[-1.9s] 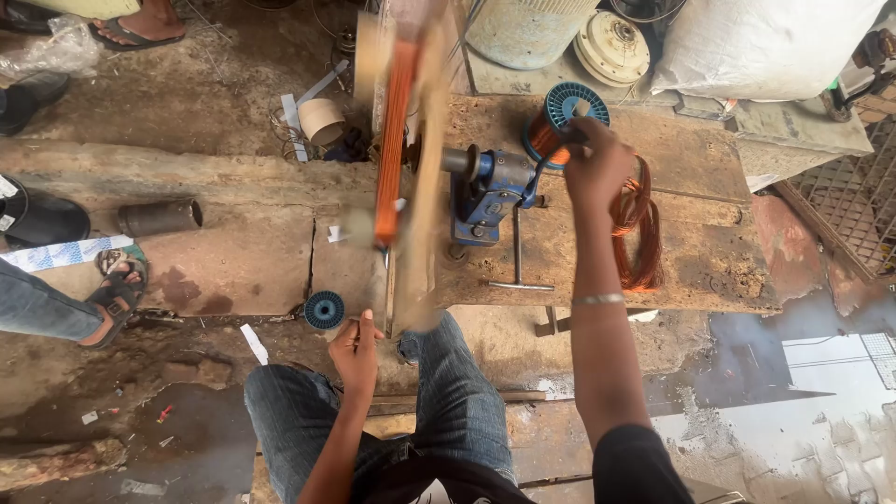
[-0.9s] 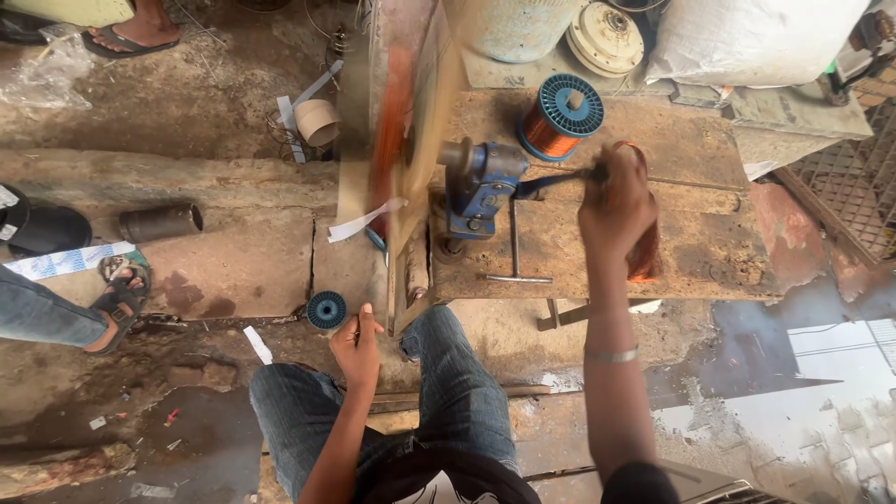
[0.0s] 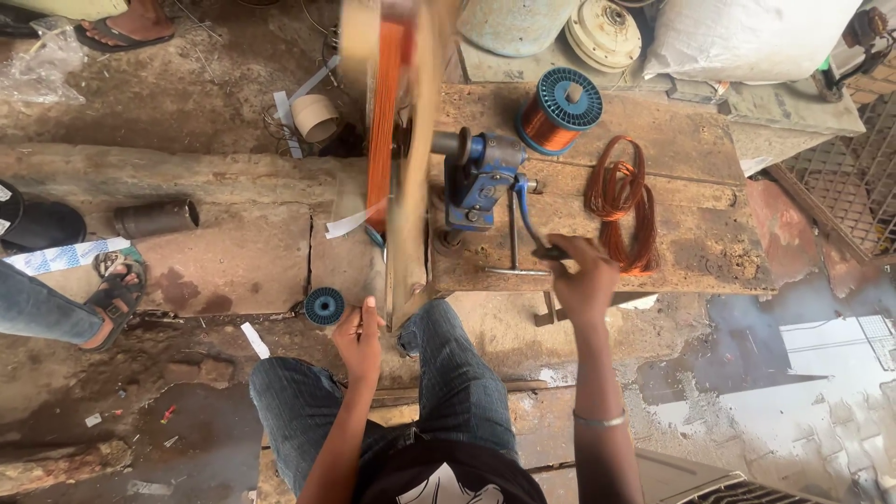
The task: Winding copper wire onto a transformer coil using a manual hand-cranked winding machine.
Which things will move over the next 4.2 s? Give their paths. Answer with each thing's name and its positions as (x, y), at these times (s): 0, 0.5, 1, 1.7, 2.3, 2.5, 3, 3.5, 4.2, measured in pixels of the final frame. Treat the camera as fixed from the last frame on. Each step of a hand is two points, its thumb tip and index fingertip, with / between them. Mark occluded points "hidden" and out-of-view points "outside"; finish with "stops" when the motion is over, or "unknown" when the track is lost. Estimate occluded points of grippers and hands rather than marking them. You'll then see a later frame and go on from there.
blue crank with black handle: (539, 244) (554, 123) (529, 206) (535, 209) (552, 218) stops
wooden winding frame with pegs: (417, 143) (424, 143) (431, 151) (442, 146) (443, 162) (438, 165) (422, 201) stops
copper wire coil: (384, 126) (390, 129) (398, 138) (407, 120) (418, 169) (406, 149) hidden hidden hidden
left hand: (370, 303)/(380, 326) (369, 295)/(380, 322) (375, 274)/(376, 313) (384, 255)/(398, 293) (362, 186)/(416, 123) (418, 175)/(432, 123) (378, 114)/(397, 98) (352, 110)/(381, 63) (363, 123)/(376, 111)
right hand: (548, 251)/(546, 237) (569, 121)/(571, 98) (518, 207)/(525, 207) (531, 150)/(613, 106) (482, 169)/(485, 172) (418, 118)/(447, 98) (413, 110)/(401, 69) (415, 105)/(410, 103) (415, 105)/(416, 104)

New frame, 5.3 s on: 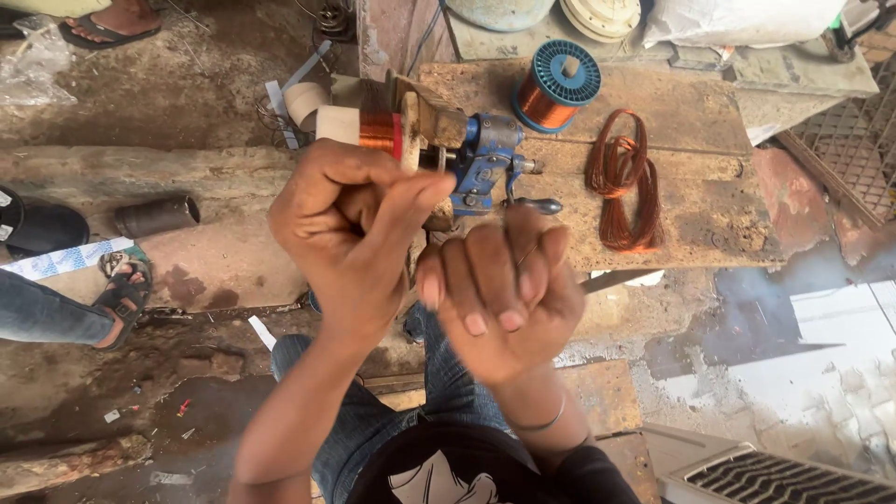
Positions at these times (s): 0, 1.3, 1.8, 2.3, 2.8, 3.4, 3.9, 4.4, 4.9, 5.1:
wooden winding frame with pegs: (417, 133) (417, 133) (407, 126) (420, 103) (414, 107) (419, 102) (425, 97) (409, 114) (423, 100) (420, 96)
copper wire coil: (377, 133) (377, 133) (364, 98) (368, 85) (366, 99) (369, 108) (358, 92) (340, 117) (350, 94) (351, 91)
left hand: (426, 176)/(400, 184) (411, 266)/(430, 265) (318, 90)/(335, 91) (321, 118)/(337, 118) (343, 131)/(355, 132) (409, 66)/(391, 78) (378, 26)/(343, 62) (333, 113)/(348, 130) (339, 105)/(354, 109) (297, 19)/(331, 37)
right hand: (564, 236)/(529, 306) (533, 151)/(561, 137) outside/(491, 21) outside (461, 97)/(467, 103) (361, 190)/(378, 158) (342, 169)/(377, 127) (325, 152)/(320, 181) (328, 144)/(323, 170) (332, 140)/(332, 172)

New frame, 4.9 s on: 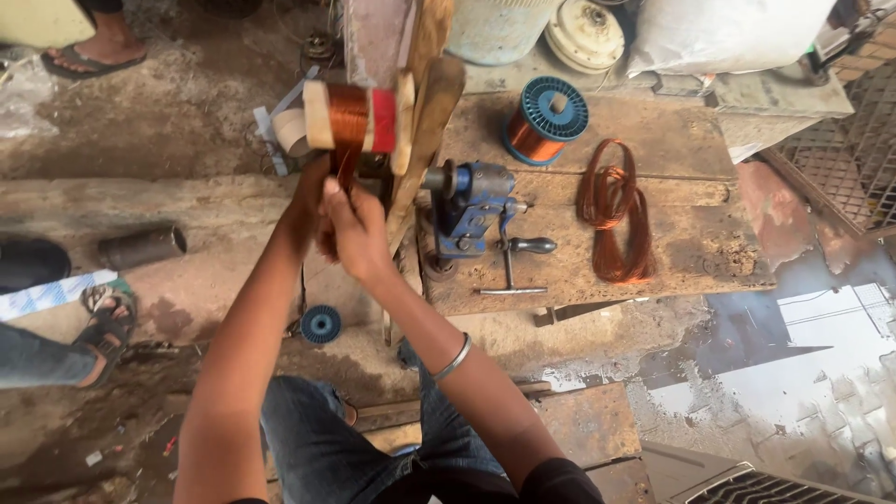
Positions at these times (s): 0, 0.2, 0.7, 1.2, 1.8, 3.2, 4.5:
wooden winding frame with pegs: (420, 140) (420, 142) (420, 146) (405, 158) stops
copper wire coil: (347, 133) (349, 137) (303, 151) (319, 322) (396, 310) (429, 324) (410, 334)
left hand: (336, 142)/(350, 145) (297, 73)/(329, 86) (255, 40)/(266, 82) (286, 263)/(281, 316) (391, 308)/(393, 304) (401, 304)/(422, 284) (397, 304)/(398, 310)
right hand: (326, 187)/(322, 211) (331, 183)/(331, 213) (311, 189)/(295, 208) (362, 317)/(344, 310) (394, 317)/(404, 296) (464, 261)/(459, 233) (427, 296)/(432, 340)

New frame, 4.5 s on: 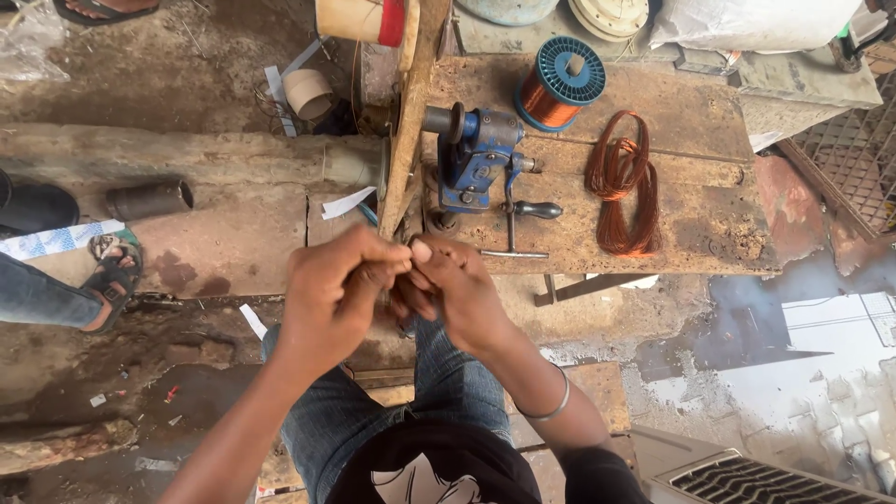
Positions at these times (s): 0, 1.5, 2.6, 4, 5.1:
blue crank with black handle: (532, 210) (524, 214) (564, 154) (558, 198) (525, 226)
wooden winding frame with pegs: (410, 104) (412, 110) (410, 137) (408, 138) (406, 143)
copper wire coil: (406, 273) (617, 199) stops
copper wire coil: hidden hidden (366, 122) (374, 139) (387, 140)
left hand: (396, 253)/(397, 260) (345, 242)/(360, 254) (362, 298)/(375, 316) (364, 302)/(377, 325) (358, 298)/(370, 320)
right hand: (426, 248)/(429, 292) (506, 206)/(512, 214) (604, 82)/(595, 122) (594, 157)/(584, 171) (541, 218)/(531, 214)

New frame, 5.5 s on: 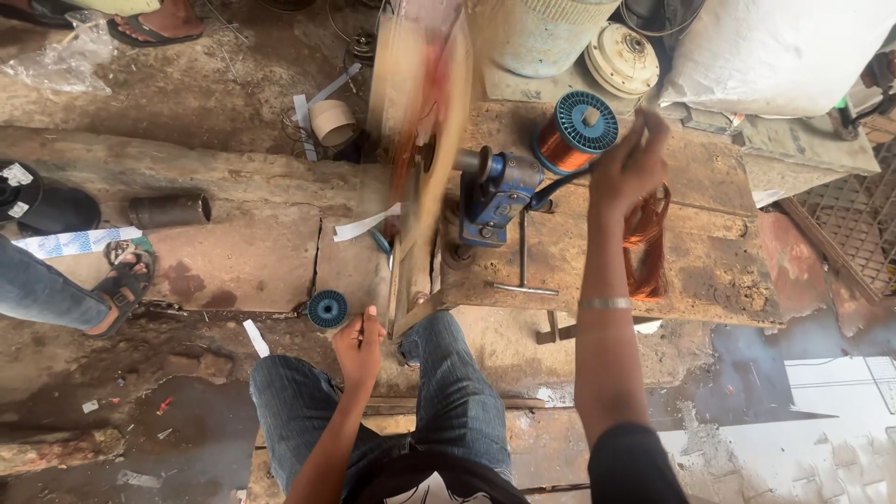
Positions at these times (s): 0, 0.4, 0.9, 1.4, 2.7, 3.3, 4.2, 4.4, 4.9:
blue crank with black handle: (581, 172) (547, 194) (559, 257) (558, 164) (550, 181) (560, 244) (532, 230) (543, 257) (561, 157)
right hand: (641, 117)/(637, 109) (545, 170)/(547, 158) (582, 239)/(571, 237) (594, 103)/(595, 106) (543, 140)/(550, 144) (580, 219)/(576, 229) (536, 238)/(531, 227) (562, 242)/(555, 238) (607, 98)/(599, 101)

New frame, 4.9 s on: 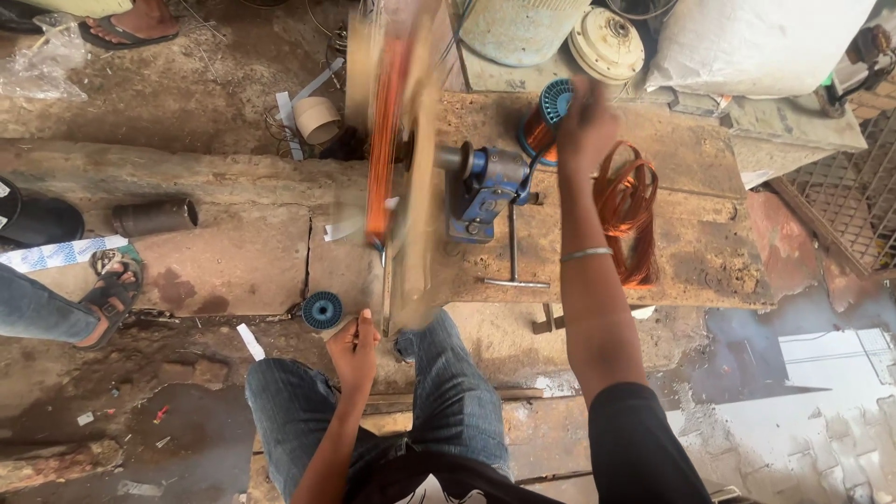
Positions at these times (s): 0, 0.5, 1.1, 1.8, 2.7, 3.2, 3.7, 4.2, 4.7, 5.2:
blue crank with black handle: (549, 147) (522, 225) (564, 158) (531, 247) (529, 194) (555, 229) (539, 161) (528, 254) (567, 156) (527, 219)
right hand: (592, 85)/(585, 88) (524, 228)/(528, 228) (621, 85)/(605, 95) (532, 243)/(531, 243) (525, 186)/(523, 174) (578, 193)/(576, 194) (553, 125)/(555, 123) (535, 245)/(530, 244) (614, 91)/(609, 93) (520, 209)/(521, 205)

